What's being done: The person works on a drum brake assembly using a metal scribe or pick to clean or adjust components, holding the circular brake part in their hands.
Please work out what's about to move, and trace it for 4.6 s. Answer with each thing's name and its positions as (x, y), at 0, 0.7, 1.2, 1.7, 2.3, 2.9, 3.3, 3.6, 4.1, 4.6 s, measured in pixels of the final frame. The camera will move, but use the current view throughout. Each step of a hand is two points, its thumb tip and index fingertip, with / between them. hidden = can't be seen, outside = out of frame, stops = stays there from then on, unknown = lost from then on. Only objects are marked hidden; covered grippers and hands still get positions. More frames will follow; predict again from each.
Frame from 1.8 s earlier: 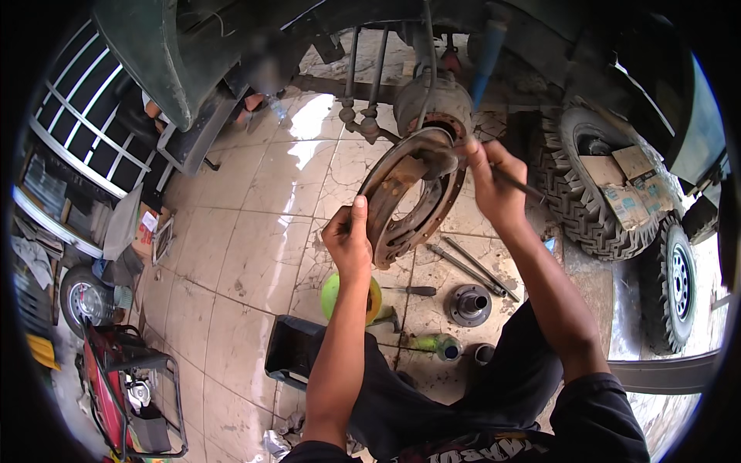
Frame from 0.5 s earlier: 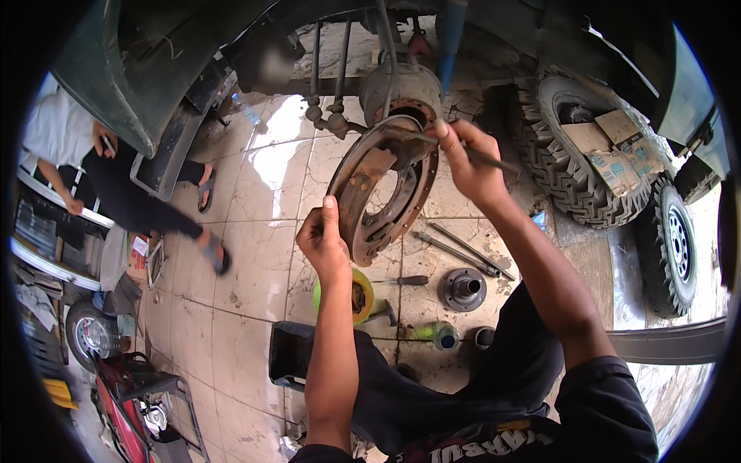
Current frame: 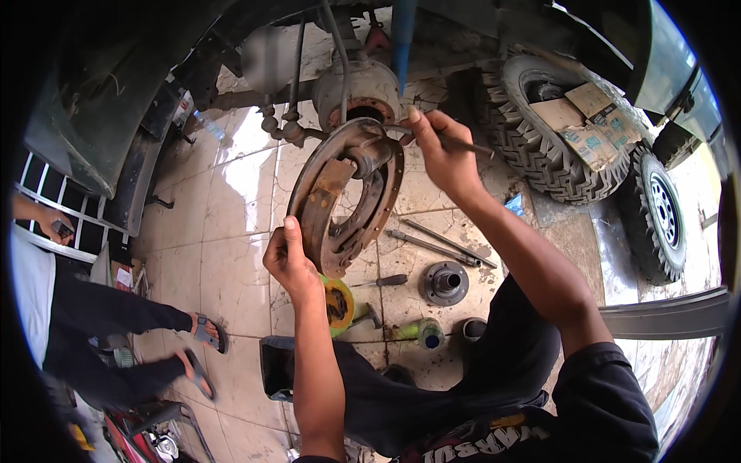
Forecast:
rusty drum brake assembly: (346, 197) (347, 191) (341, 193) (342, 196) (340, 196) (347, 196) (341, 198) (336, 201) (327, 202) (336, 201)
long metal chisel-like pick: (438, 139) (437, 139) (409, 166) (426, 141) (425, 141) (425, 139) (420, 130) (446, 129) (427, 153) (428, 146)
left hand: (285, 220)/(300, 226) (286, 213)/(303, 231) (287, 210)/(300, 238) (286, 213)/(299, 238) (281, 217)/(296, 232) (293, 214)/(305, 229) (283, 215)/(297, 241) (260, 228)/(278, 225) (235, 222)/(259, 201) (238, 219)/(271, 198)
right hand: (409, 115)/(405, 129) (407, 114)/(403, 129) (381, 151)/(382, 161) (403, 122)/(398, 129) (404, 121)/(404, 134) (396, 116)/(394, 130) (404, 113)/(404, 125) (433, 108)/(412, 125) (396, 132)/(382, 154) (391, 121)/(383, 145)

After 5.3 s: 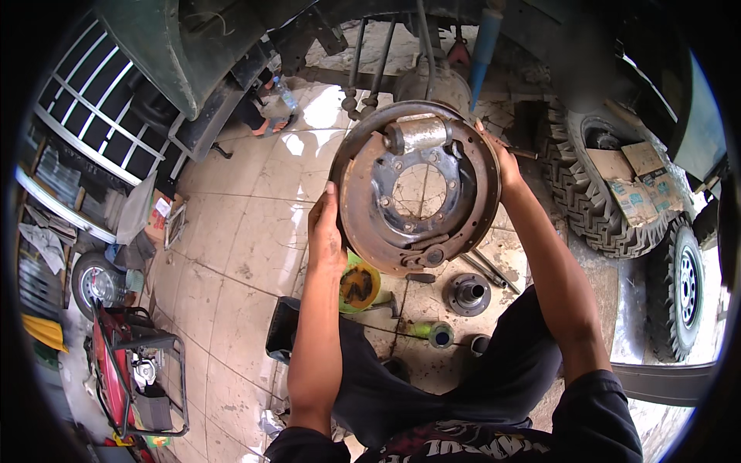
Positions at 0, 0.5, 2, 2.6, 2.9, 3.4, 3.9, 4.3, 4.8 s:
rusty drum brake assembly: (416, 188) (425, 185) (404, 185) (405, 185) (399, 185) (395, 188) (400, 183) (422, 185) (448, 183)
long metal chisel-like pick: (513, 149) (506, 140) (482, 151) (495, 147) (469, 167) (476, 159) (482, 150) (495, 135) (473, 141)
left hand: (324, 184)/(348, 179) (362, 184)/(371, 214) (358, 190)/(361, 215) (357, 193)/(360, 215) (350, 195)/(354, 214) (328, 190)/(340, 204) (319, 169)/(340, 163) (334, 180)/(361, 170) (377, 199)/(400, 188)
right hand: (480, 122)/(467, 137) (506, 121)/(505, 131) (461, 130)/(449, 135) (457, 127)/(455, 138) (435, 138)/(442, 141) (463, 144)/(455, 156) (468, 144)/(449, 160) (474, 132)/(466, 159) (462, 147)/(469, 164)

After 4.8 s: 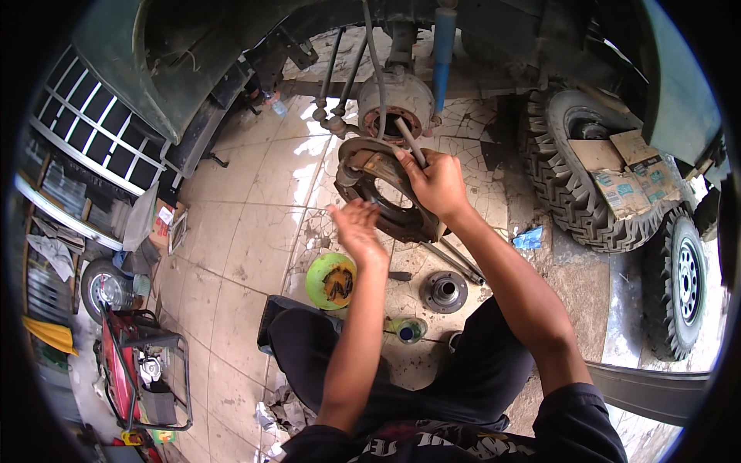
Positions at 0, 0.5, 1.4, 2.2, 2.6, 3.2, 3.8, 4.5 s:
rusty drum brake assembly: (391, 189) (385, 184) (369, 190) (355, 191) (359, 189) (352, 191) (349, 191) (359, 188)
long metal chisel-like pick: (413, 146) (421, 163) (374, 169) (404, 160) (406, 153) (397, 157) (387, 148) (433, 176)
left hand: (328, 208)/(356, 196) (339, 179)/(373, 149) (367, 174)/(390, 150) (353, 171)/(370, 148) (351, 170)/(375, 148) (338, 171)/(369, 152) (332, 166)/(360, 149) (313, 172)/(348, 151)
right hand: (400, 153)/(413, 168) (401, 169)/(417, 174) (348, 157)/(367, 154) (382, 158)/(386, 147) (380, 148)/(379, 142) (370, 155)/(375, 145) (364, 143)/(366, 139) (410, 168)/(407, 163)

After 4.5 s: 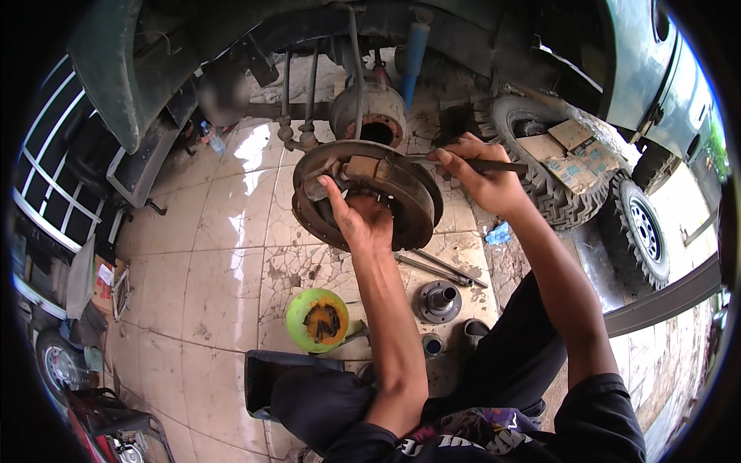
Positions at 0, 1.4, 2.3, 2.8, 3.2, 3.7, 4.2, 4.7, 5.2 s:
long metal chisel-like pick: (465, 163) (404, 176) (409, 192) (413, 190) (424, 186) (437, 179) (435, 175) (436, 175) (449, 125)
left hand: (317, 179)/(346, 158) (341, 172)/(365, 160) (336, 177)/(359, 159) (325, 179)/(350, 158) (314, 183)/(342, 157) (325, 178)/(348, 159) (333, 173)/(354, 159) (334, 175)/(356, 165) (335, 179)/(355, 167)
right hand: (443, 157)/(433, 156) (408, 179)/(406, 156) (418, 188)/(421, 170) (419, 187)/(402, 149) (425, 190)/(412, 159) (432, 183)/(422, 159) (428, 178)/(421, 157) (426, 180)/(422, 158) (442, 92)/(426, 124)

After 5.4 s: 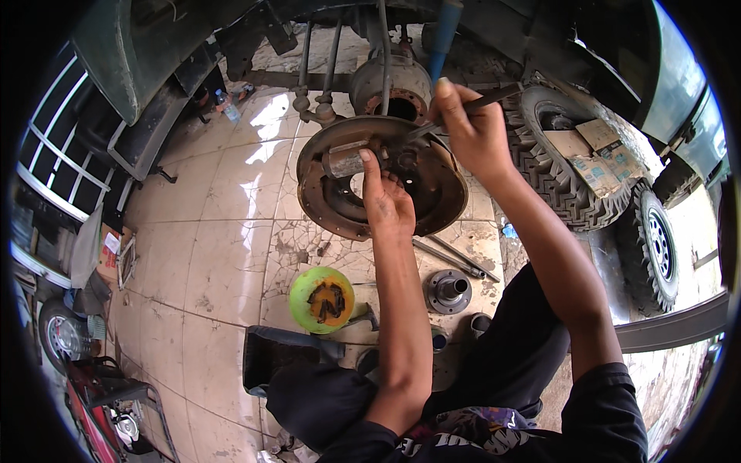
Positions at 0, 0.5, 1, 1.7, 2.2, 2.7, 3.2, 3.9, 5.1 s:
long metal chisel-like pick: (461, 112) (454, 114) (478, 104) (485, 111) (447, 126) (458, 119) (462, 116) (457, 125) (434, 149)
left hand: (358, 152)/(379, 142) (359, 152)/(380, 144) (362, 149)/(380, 147) (359, 154)/(377, 148) (374, 152)/(386, 150) (372, 152)/(384, 147) (371, 152)/(382, 149) (382, 152)/(385, 151) (366, 149)/(383, 146)
right hand: (435, 84)/(432, 116) (427, 91)/(432, 121) (458, 70)/(462, 111) (463, 85)/(461, 112) (419, 116)/(433, 134) (427, 109)/(439, 134) (447, 86)/(439, 113) (423, 112)/(430, 130) (446, 161)/(441, 135)

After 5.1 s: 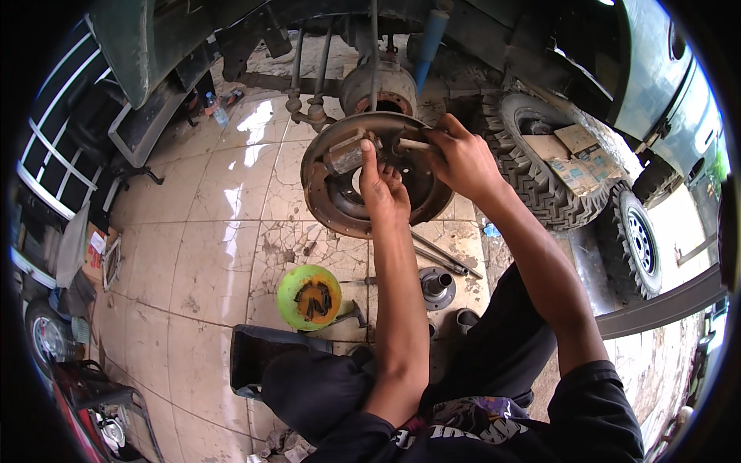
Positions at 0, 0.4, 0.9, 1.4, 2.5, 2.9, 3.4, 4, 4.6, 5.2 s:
long metal chisel-like pick: (421, 146) (415, 146) (414, 141) (413, 153) (445, 175) (450, 178) (432, 173) (444, 179) (478, 198) (463, 212)
left hand: (359, 144)/(375, 144) (369, 142)/(381, 137) (366, 142)/(384, 136) (355, 150)/(375, 138) (349, 146)/(380, 134) (351, 139)/(376, 135) (363, 140)/(392, 135) (344, 141)/(377, 128) (338, 133)/(373, 125) (366, 132)/(369, 136)
right hand: (433, 157)/(428, 133) (423, 152)/(421, 134) (424, 144)/(421, 130) (416, 155)/(407, 136) (424, 165)/(416, 147) (432, 168)/(420, 151) (415, 164)/(403, 144) (429, 169)/(420, 148) (462, 187)/(451, 165) (456, 200)/(455, 181)

